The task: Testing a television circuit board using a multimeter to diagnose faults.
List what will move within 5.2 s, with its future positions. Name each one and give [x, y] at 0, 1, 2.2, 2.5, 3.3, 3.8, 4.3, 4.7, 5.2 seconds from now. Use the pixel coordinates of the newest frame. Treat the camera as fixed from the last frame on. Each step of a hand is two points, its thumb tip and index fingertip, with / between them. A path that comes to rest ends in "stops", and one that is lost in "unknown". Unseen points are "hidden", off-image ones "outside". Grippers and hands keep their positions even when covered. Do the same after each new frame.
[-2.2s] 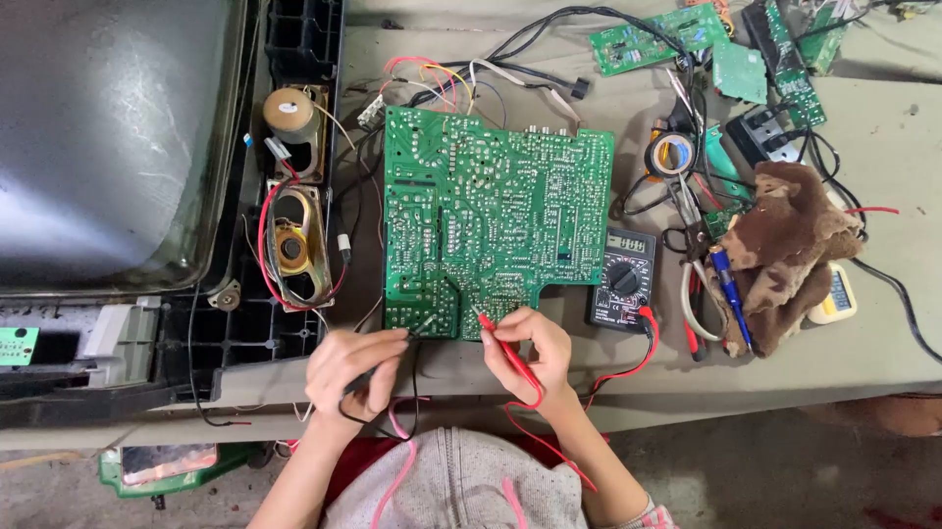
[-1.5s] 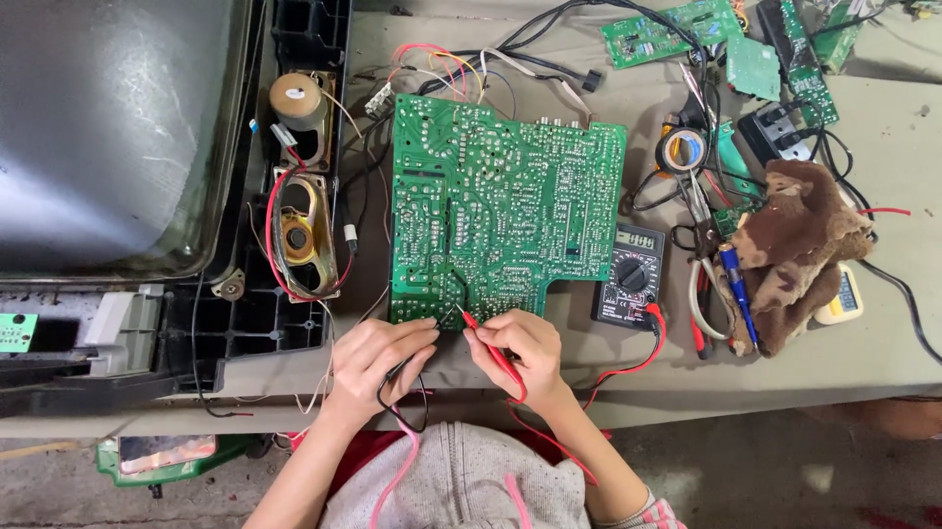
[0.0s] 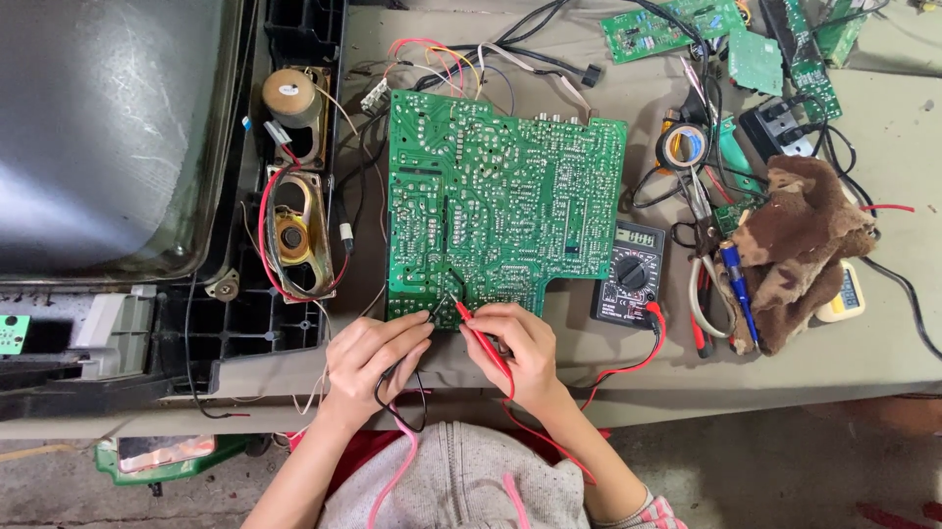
black multimeter probe: [406, 345] [404, 346] [408, 340] [407, 341] [407, 341] [387, 356] [388, 350] stops
left hand: [424, 335]/[431, 328] [424, 333]/[430, 327] [429, 327]/[435, 320] [429, 327]/[435, 320] [427, 328]/[434, 322] [406, 346]/[417, 336] [405, 342]/[416, 332] stops

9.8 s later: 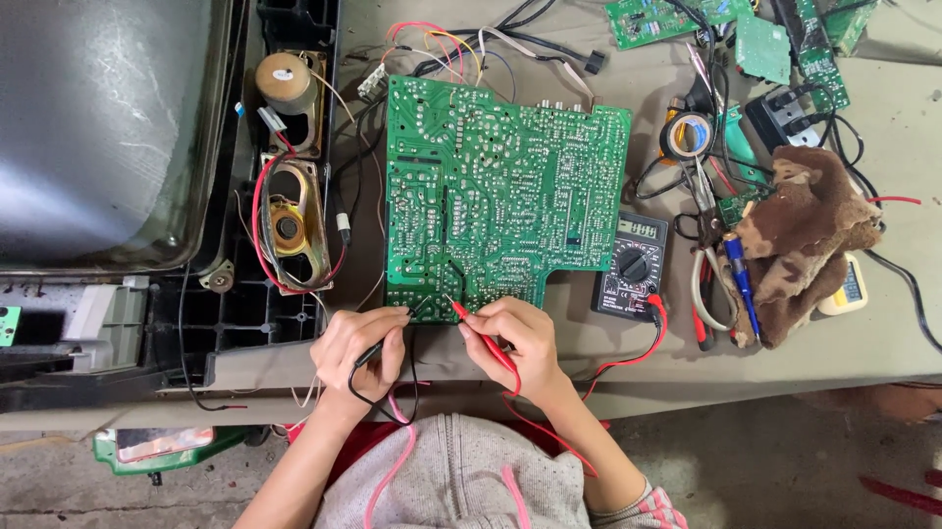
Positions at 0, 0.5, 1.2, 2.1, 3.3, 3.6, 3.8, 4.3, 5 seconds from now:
red multimeter probe: [481, 335] [474, 339] stops
black multimeter probe: [383, 339] [376, 343] [373, 340] [376, 340] [375, 345] [373, 344] [372, 345] [375, 347] [378, 358]
left hand: [400, 323]/[406, 317] [393, 327]/[396, 317] [390, 323]/[396, 316] [391, 327]/[400, 320] [392, 335]/[396, 322] [391, 335]/[396, 322] [385, 335]/[395, 325] [385, 336]/[397, 329] [395, 344]/[403, 334]
right hand: [465, 324]/[465, 325] [454, 327]/[457, 329] [448, 325]/[450, 330] stops

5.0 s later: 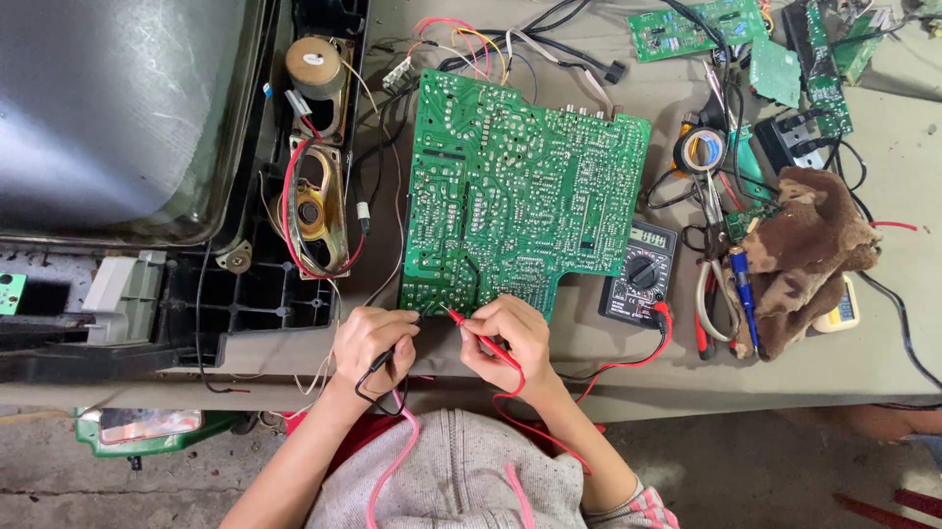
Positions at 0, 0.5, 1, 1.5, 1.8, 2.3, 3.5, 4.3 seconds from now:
red multimeter probe: [480, 336] [459, 342] [457, 337] [457, 337] [457, 337] [456, 337] [454, 339] [447, 331]
black multimeter probe: [390, 348] [367, 362] [372, 350] stops
left hand: [409, 335]/[415, 326] [391, 358]/[392, 334] [391, 345]/[391, 325] [390, 343]/[393, 324] [392, 344]/[393, 325] [392, 344]/[393, 324] [393, 341]/[393, 324] [393, 336]/[390, 317]
right hand: [460, 321]/[466, 328] [441, 330]/[444, 331] [440, 327]/[440, 327] [440, 327]/[440, 327] [439, 325]/[439, 325] [440, 325]/[440, 325] [438, 329]/[437, 332] [438, 327]/[430, 317]

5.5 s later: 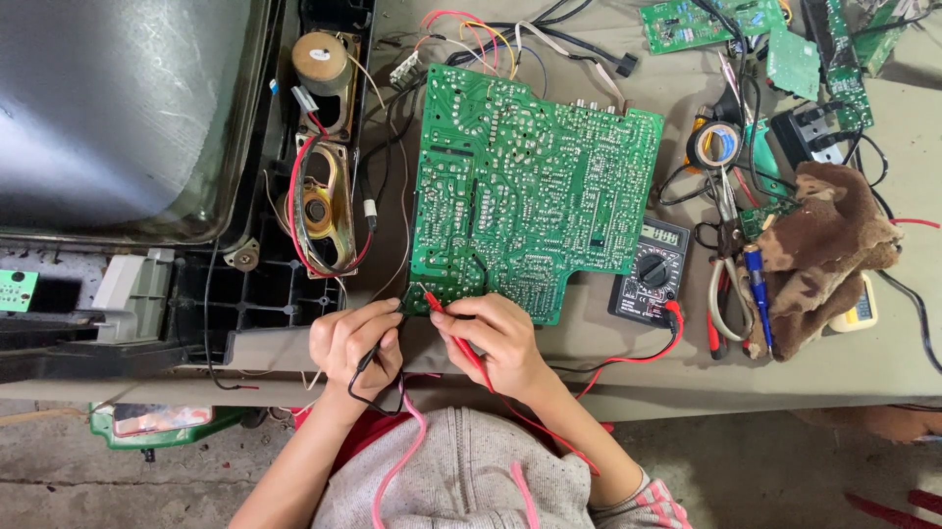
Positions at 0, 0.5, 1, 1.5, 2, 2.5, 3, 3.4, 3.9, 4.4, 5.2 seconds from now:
red multimeter probe: [452, 329] [465, 329] [461, 335] [459, 336] [458, 335] [481, 335] [474, 339] [469, 342] [468, 342] [505, 343] [496, 343]
black multimeter probe: [378, 339] [388, 342] [391, 341] [392, 340] [391, 340] [393, 339] [395, 338] [395, 337] [395, 337] [412, 349] [413, 346]
left hand: [399, 334]/[397, 314] [414, 333]/[410, 316] [414, 330]/[410, 315] [414, 330]/[410, 317] [415, 329]/[410, 316] [421, 333]/[416, 316] [423, 328]/[417, 315] [422, 327]/[414, 314] [420, 326]/[415, 313] [439, 337]/[436, 323] [439, 330]/[438, 320]
right hand: [446, 325]/[435, 321] [460, 321]/[452, 321] [453, 326]/[445, 326] [453, 326]/[444, 332] [451, 326]/[445, 332] [476, 326]/[470, 329] [469, 329]/[462, 333] [460, 332]/[454, 338] [460, 333]/[451, 339] [493, 338]/[486, 335] [486, 336]/[479, 336]

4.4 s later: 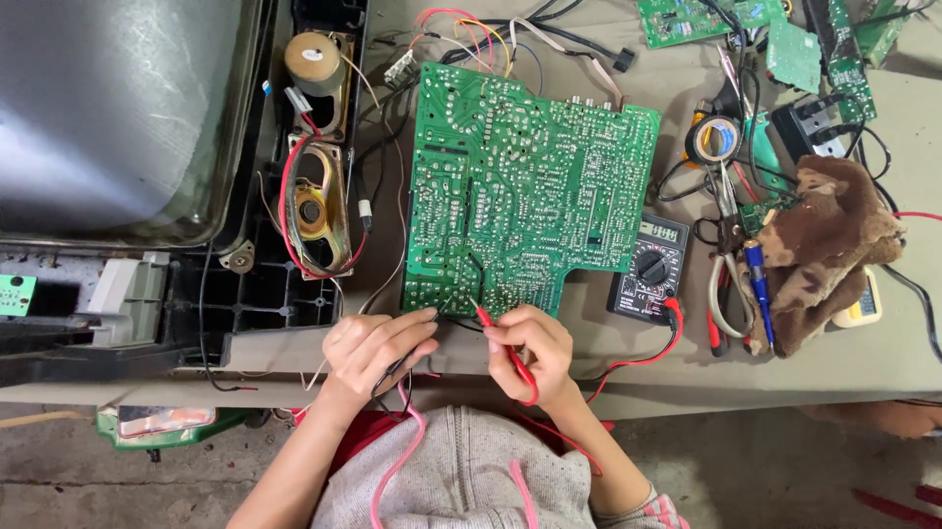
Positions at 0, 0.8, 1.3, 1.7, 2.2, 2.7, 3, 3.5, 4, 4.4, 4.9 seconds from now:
red multimeter probe: [503, 342] [494, 342] [486, 347] [490, 346] [492, 339] [486, 340] [486, 340] [496, 330] [489, 330] stops
black multimeter probe: [408, 350] [408, 347] [409, 344] [412, 343] [419, 340] [420, 341] [421, 341] [427, 333] [426, 333] [428, 332] [420, 328]
left hand: [434, 337]/[432, 324] [435, 330]/[434, 321] [434, 328]/[432, 318] [435, 330]/[438, 317] [442, 332]/[443, 319] [441, 331]/[445, 319] [443, 332]/[447, 320] [444, 333]/[450, 322] [439, 337]/[452, 319] [439, 336]/[452, 319] [439, 328]/[440, 317]
right hand: [490, 338]/[483, 334] [484, 336]/[477, 335] [475, 337]/[471, 343] [480, 338]/[472, 338] [482, 329]/[475, 329] [477, 330]/[471, 335] [476, 330]/[470, 335] [486, 321]/[477, 321] [479, 322]/[473, 325] stops

